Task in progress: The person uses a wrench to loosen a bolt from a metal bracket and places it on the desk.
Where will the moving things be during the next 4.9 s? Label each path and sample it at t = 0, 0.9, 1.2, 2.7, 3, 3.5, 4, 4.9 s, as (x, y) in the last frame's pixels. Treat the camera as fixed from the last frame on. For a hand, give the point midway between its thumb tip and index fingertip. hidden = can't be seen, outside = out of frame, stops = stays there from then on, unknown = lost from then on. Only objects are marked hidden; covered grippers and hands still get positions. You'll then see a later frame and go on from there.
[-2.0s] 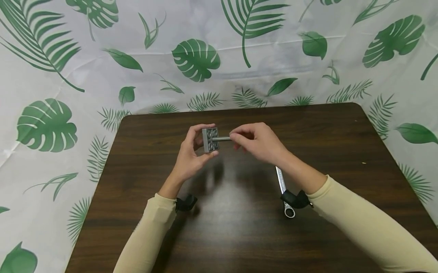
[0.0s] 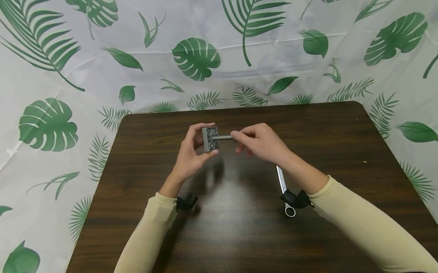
gray square metal bracket: (210, 139) (209, 137) (209, 138) (209, 137) (207, 137) (207, 137) (206, 139) (211, 156)
silver hex bolt: (224, 137) (224, 136) (224, 136) (224, 136) (224, 137) (226, 135) (234, 136) (247, 152)
left hand: (215, 138) (215, 137) (214, 138) (214, 137) (213, 137) (211, 137) (210, 139) (214, 157)
right hand: (235, 138) (236, 137) (234, 138) (232, 131) (233, 139) (236, 138) (242, 141) (247, 162)

